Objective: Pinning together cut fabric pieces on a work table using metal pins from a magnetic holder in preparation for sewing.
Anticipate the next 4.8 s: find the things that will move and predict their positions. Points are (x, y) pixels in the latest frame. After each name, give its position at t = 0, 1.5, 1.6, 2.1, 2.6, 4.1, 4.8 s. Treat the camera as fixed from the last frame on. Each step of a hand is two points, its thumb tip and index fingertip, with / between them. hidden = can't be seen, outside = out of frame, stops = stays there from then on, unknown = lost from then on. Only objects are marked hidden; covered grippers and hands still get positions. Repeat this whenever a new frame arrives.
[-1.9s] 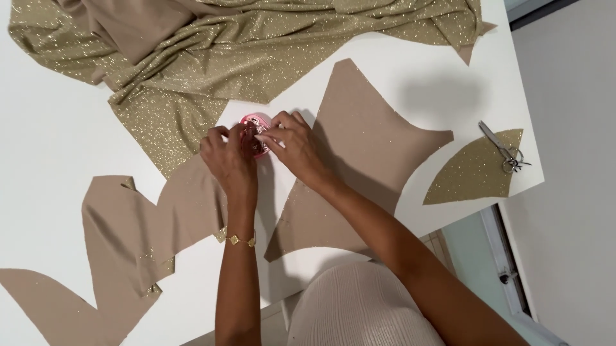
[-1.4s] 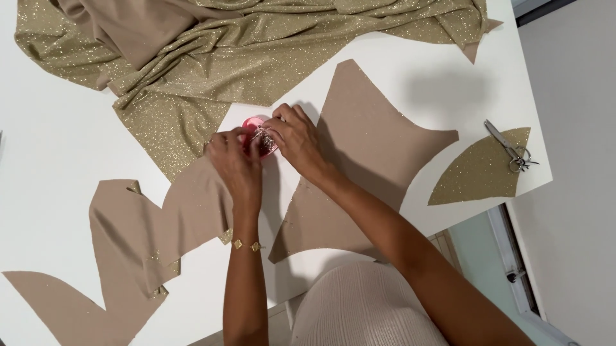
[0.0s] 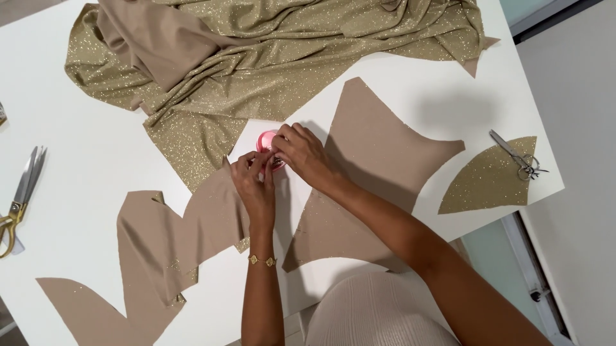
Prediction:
metal sewing pin: hidden (386, 139) (393, 136) (402, 139) (350, 117) stops
left hand: (274, 157)/(274, 150) (345, 124)/(330, 103) (349, 117)/(335, 101) (348, 117)/(334, 123) (344, 122)/(334, 125) (335, 119)/(333, 112) (333, 120)/(329, 105)
right hand: (276, 155)/(278, 151) (388, 142)/(390, 138) (394, 138)/(397, 134) (409, 142)/(410, 140) (355, 124)/(356, 122) (354, 125)/(355, 120) (358, 112)/(360, 101)

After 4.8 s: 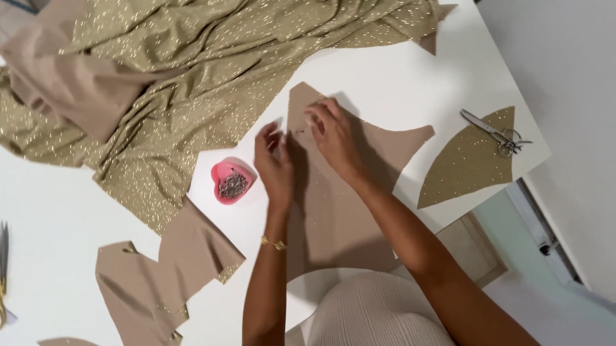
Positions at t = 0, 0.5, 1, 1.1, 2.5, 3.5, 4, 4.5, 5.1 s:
tan bikini-bottom fabric panel: (339, 190) (339, 190) (339, 190) (339, 190) (339, 190) (339, 190) (339, 190) (324, 201) (324, 201)
metal sewing pin: hidden hidden hidden hidden (227, 219) (328, 284) (431, 213) (393, 250) (384, 264)
left hand: (283, 141)/(274, 126) (318, 245)/(317, 229) (288, 279)/(285, 264) (284, 282)/(281, 267) (219, 229)/(221, 221) (331, 293)/(334, 284) (340, 302)/(348, 293) (381, 274)/(391, 270) (380, 273)/(376, 267)
right hand: (309, 126)/(307, 115) (244, 175)/(240, 176) (251, 163)/(244, 172) (248, 165)/(242, 173) (244, 218)/(229, 192) (336, 285)/(337, 281) (434, 208)/(432, 207) (396, 250)/(388, 244) (387, 261)/(382, 261)

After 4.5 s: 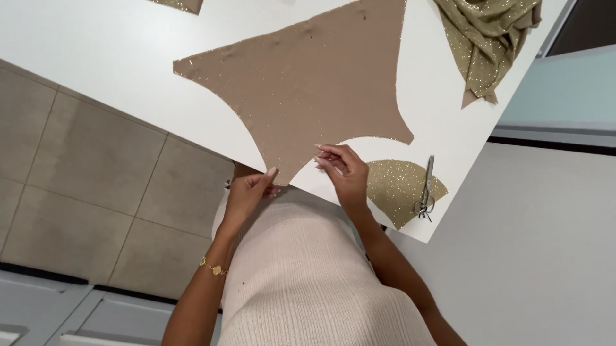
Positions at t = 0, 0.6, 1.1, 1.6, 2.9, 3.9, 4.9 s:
tan bikini-bottom fabric panel: (303, 82) (301, 84) (300, 86) (298, 85) (304, 85) (308, 88) (301, 94)
metal sewing pin: (315, 157) (283, 169) (282, 167) (277, 169) (284, 167) (282, 172) (282, 172)
left hand: (274, 171)/(278, 183) (273, 171)/(269, 169) (273, 171)/(270, 170) (272, 172)/(270, 169) (272, 170)/(274, 166) (276, 171)/(282, 165) (271, 163)/(272, 159)
right hand: (316, 160)/(317, 150) (286, 171)/(284, 166) (292, 168)/(287, 165) (286, 167)/(282, 165) (287, 165)/(291, 159) outside outside

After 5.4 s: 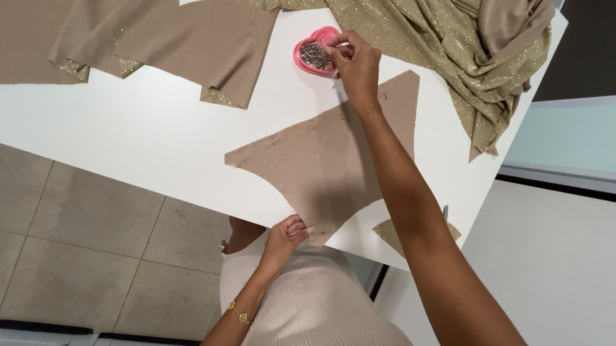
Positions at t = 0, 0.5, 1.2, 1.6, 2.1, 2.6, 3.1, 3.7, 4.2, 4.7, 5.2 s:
tan bikini-bottom fabric panel: (334, 161) (331, 159) (336, 157) (337, 158) (338, 159) (337, 159) (339, 159) (340, 158) (342, 158) (346, 155) (337, 158)
metal sewing pin: (325, 47) (331, 79) (329, 211) (317, 219) (312, 219) (316, 221) (316, 223) (315, 223) hidden hidden hidden
left hand: (314, 229)/(309, 230) (310, 224)/(302, 233) (306, 226)/(303, 223) (304, 227)/(302, 220) (307, 224)/(305, 222) (304, 225)/(305, 222) (306, 226)/(305, 221) (309, 228)/(307, 226) (304, 220)/(299, 211) (270, 181)/(266, 181) (261, 154)/(263, 162)
right hand: (323, 48)/(328, 48) (335, 81)/(336, 82) (335, 207)/(335, 203) (325, 219)/(324, 217) (318, 219)/(318, 217) (325, 221)/(323, 218) (324, 220)/(323, 218) (323, 219)/(321, 218) (324, 246)/(320, 243) (336, 206)/(335, 194) (316, 59)/(323, 46)

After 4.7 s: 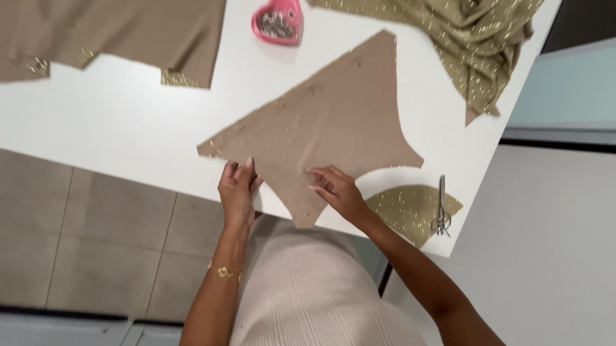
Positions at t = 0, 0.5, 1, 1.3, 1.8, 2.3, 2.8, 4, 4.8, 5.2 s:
tan bikini-bottom fabric panel: (320, 130) (307, 133) (301, 132) (302, 133) (300, 132) (313, 132) stops
metal sewing pin: hidden hidden hidden (278, 16) (276, 9) (286, 129) (317, 137) (287, 188) (281, 185) (282, 187)
left hand: (249, 164)/(245, 164) (228, 136)/(233, 144) (214, 156)/(212, 149) (237, 171)/(236, 159) (269, 176)/(259, 188) (273, 182)/(276, 183) (275, 184)/(275, 189) (276, 188)/(278, 189) (279, 193)/(275, 187) (278, 195)/(277, 191)
right hand: (314, 183)/(311, 171) (276, 30)/(281, 14) (279, 22)/(283, 20) (280, 20)/(284, 10) (279, 8)/(280, 9) (290, 128)/(291, 126) (322, 140)/(320, 140) (294, 186)/(293, 184) (289, 185)/(289, 184) (289, 186)/(287, 185)

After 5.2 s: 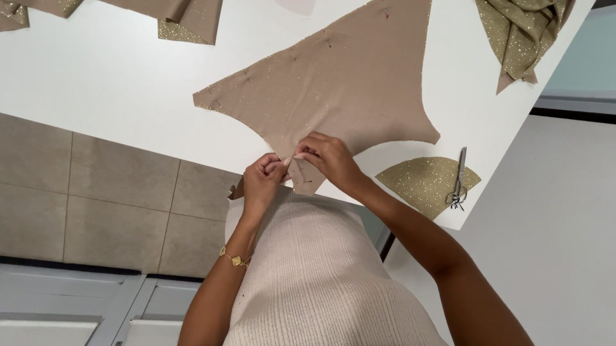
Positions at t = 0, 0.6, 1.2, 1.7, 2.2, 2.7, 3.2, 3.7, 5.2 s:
metal sewing pin: hidden hidden hidden hidden hidden outside (293, 109) (288, 150) (283, 140)
left hand: (287, 164)/(286, 160) (288, 164)/(291, 159) (283, 165)/(285, 159) (284, 162)/(282, 158) (292, 162)/(269, 176) (290, 163)/(270, 177) (278, 156)/(288, 154) (283, 152)/(285, 154) (278, 145)/(277, 145)
right hand: (300, 156)/(298, 154) (304, 154)/(302, 155) (305, 155)/(304, 151) (334, 93)/(332, 87) outside outside (297, 106)/(299, 103) (293, 150)/(295, 148) (289, 140)/(288, 137)

